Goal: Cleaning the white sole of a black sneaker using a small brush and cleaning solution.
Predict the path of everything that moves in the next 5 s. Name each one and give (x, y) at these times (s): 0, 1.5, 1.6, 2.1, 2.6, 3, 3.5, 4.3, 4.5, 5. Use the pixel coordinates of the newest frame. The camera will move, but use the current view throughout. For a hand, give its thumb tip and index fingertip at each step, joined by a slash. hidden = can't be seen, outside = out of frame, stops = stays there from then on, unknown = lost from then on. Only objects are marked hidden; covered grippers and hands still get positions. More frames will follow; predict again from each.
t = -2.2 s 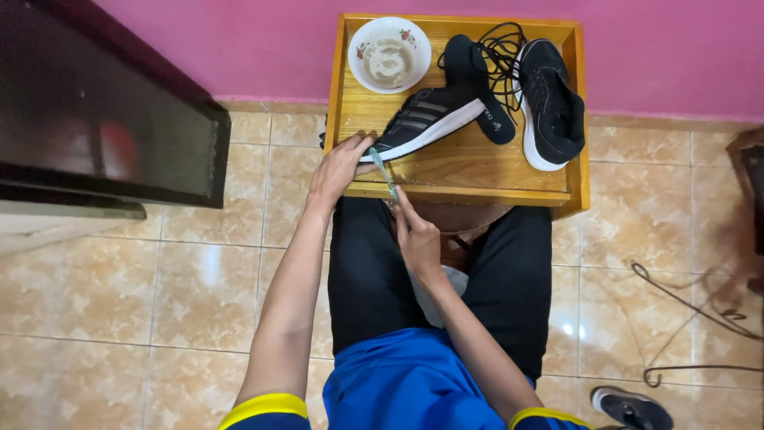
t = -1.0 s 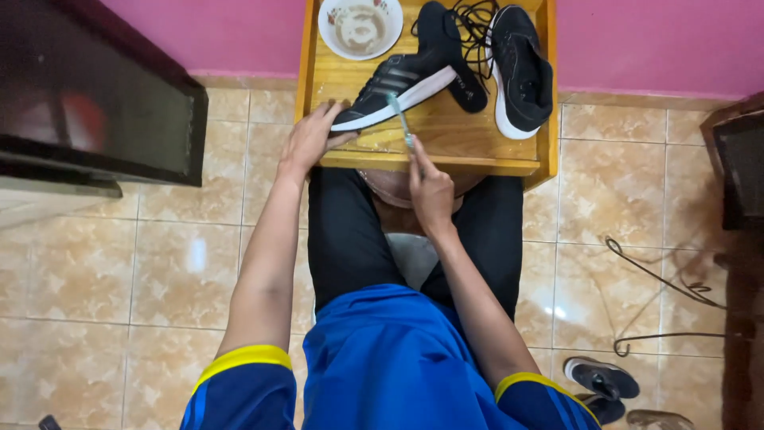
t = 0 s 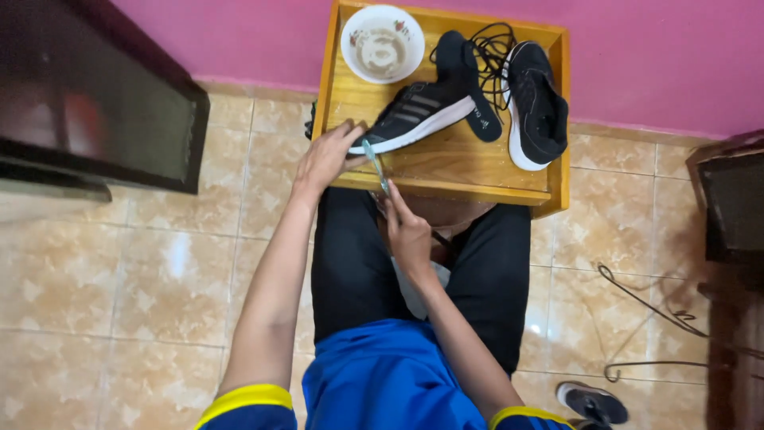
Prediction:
light green toothbrush: (380, 171) (390, 165) (372, 176) (487, 125) (485, 117) (483, 132) (454, 143) (407, 165) (374, 180) (404, 166)
right hand: (389, 207)/(389, 182) (397, 202)/(399, 177) (383, 210)/(381, 185) (485, 151)/(485, 137) (486, 142)/(486, 130) (491, 159)/(487, 145) (460, 176)/(458, 160) (414, 199)/(414, 174) (386, 213)/(384, 188) (413, 204)/(414, 178)

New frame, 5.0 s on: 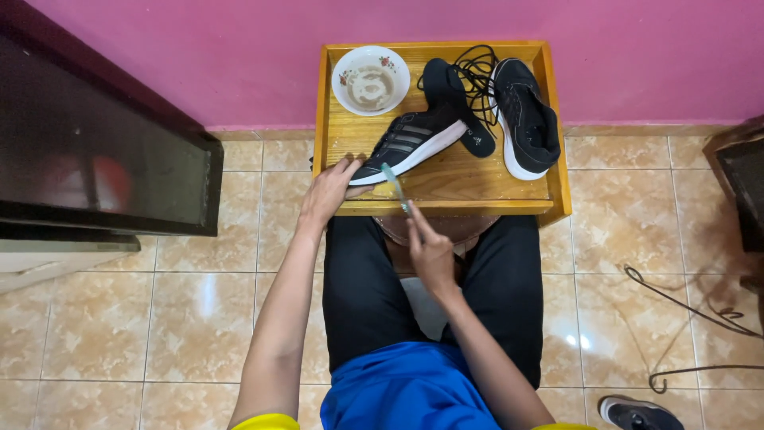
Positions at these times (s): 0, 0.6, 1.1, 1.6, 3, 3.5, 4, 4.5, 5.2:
light green toothbrush: (399, 192) (474, 142) (447, 157) (442, 159) (421, 175) (381, 197) (410, 186) (369, 204) (367, 208)
right hand: (412, 227)/(410, 202) (481, 172)/(476, 156) (455, 188)/(451, 169) (454, 193)/(449, 175) (431, 210)/(428, 189) (399, 227)/(394, 204) (419, 222)/(419, 196) (383, 234)/(381, 208) (376, 238)/(373, 215)

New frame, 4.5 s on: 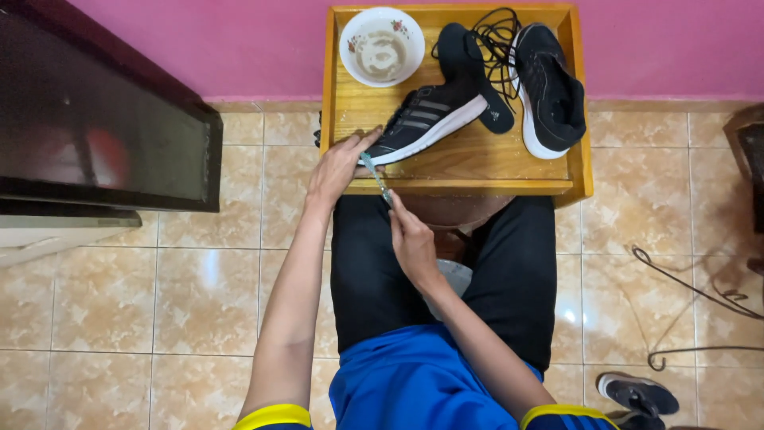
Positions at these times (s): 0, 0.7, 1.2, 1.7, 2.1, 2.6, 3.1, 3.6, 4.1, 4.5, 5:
light green toothbrush: (380, 182) (377, 185) (486, 124) (496, 118) (463, 141) (447, 149) (393, 176) (382, 180) (388, 186) (381, 181) (369, 184)
left hand: (378, 170)/(383, 127) (376, 168)/(387, 127) (383, 168)/(385, 132) (382, 167)/(384, 132) (382, 167)/(384, 130) (382, 166)/(382, 133) (383, 164)/(380, 135) (378, 168)/(380, 137) (376, 173)/(378, 140) (377, 173)/(373, 140) (372, 175)/(372, 143)
right hand: (394, 213)/(392, 185) (386, 217)/(384, 193) (492, 152)/(490, 135) (499, 149)/(498, 134) (467, 178)/(468, 155) (454, 188)/(453, 161) (404, 213)/(403, 186) (395, 215)/(392, 188) (397, 218)/(397, 190) (392, 218)/(392, 192) (380, 214)/(377, 188)

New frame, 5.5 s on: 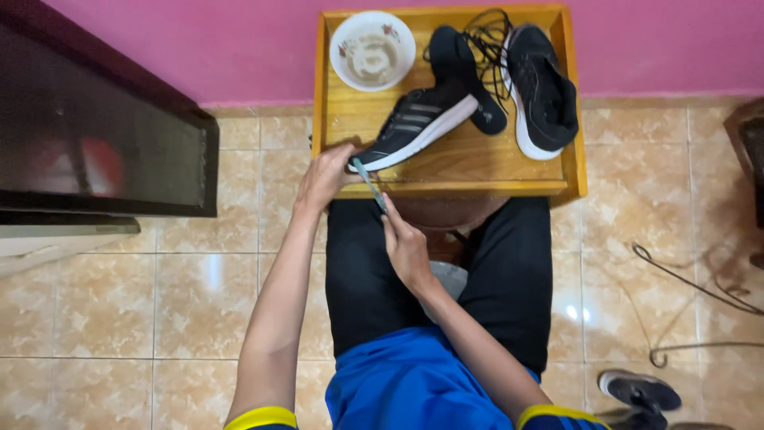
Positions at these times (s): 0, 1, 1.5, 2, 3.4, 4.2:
light green toothbrush: (372, 188) (465, 135) (497, 121) (489, 123) (384, 175) (381, 183)
left hand: (363, 183)/(363, 154) (372, 162)/(361, 136) (370, 169)/(364, 142) (372, 170)/(363, 138) (370, 166)/(362, 141) (369, 176)/(361, 150)
right hand: (385, 222)/(384, 195) (475, 167)/(471, 145) (504, 147)/(500, 136) (494, 150)/(491, 139) (397, 212)/(392, 185) (397, 219)/(393, 192)

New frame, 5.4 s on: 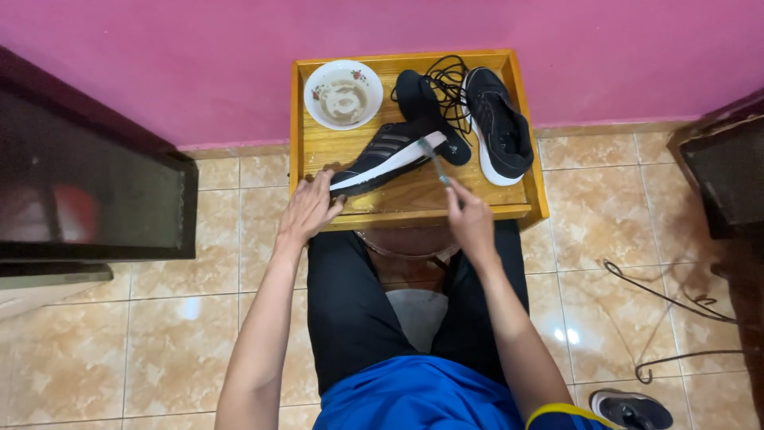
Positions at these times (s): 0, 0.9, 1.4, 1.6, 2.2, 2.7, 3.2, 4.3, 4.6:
light green toothbrush: (437, 165) (452, 161) (459, 162) (447, 163) (463, 155) (460, 156) (389, 196) (351, 216) (349, 218)
right hand: (445, 194)/(443, 181) (463, 183)/(461, 175) (472, 184)/(470, 175) (460, 186)/(457, 177) (474, 176)/(471, 168) (469, 179)/(467, 172) (402, 229)/(398, 208) (364, 248)/(360, 228) (363, 250)/(362, 231)

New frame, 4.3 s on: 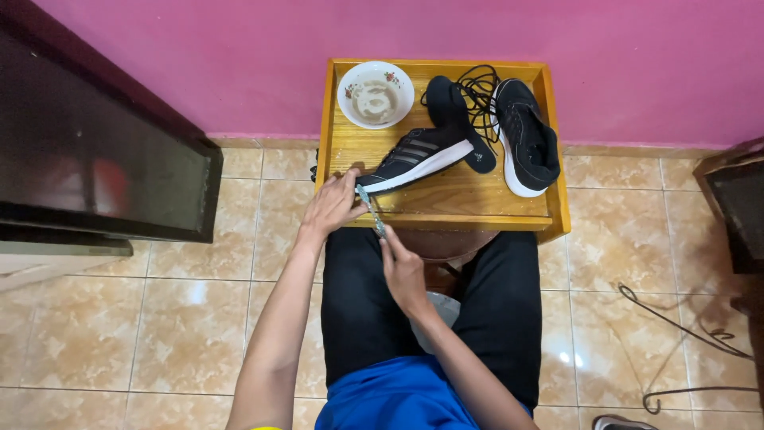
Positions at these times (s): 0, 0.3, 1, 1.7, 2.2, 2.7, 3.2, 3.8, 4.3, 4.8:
light green toothbrush: (372, 213) (371, 214) (479, 157) (487, 159) (481, 163) (487, 161) (479, 160) (409, 190) (391, 200) (368, 209)
right hand: (382, 245)/(381, 225) (381, 247)/(382, 228) (486, 188)/(482, 162) (498, 186)/(491, 167) (493, 195)/(488, 175) (497, 187)/(492, 168) (484, 191)/(482, 168) (423, 227)/(419, 201) (402, 238)/(402, 210) (381, 242)/(377, 217)

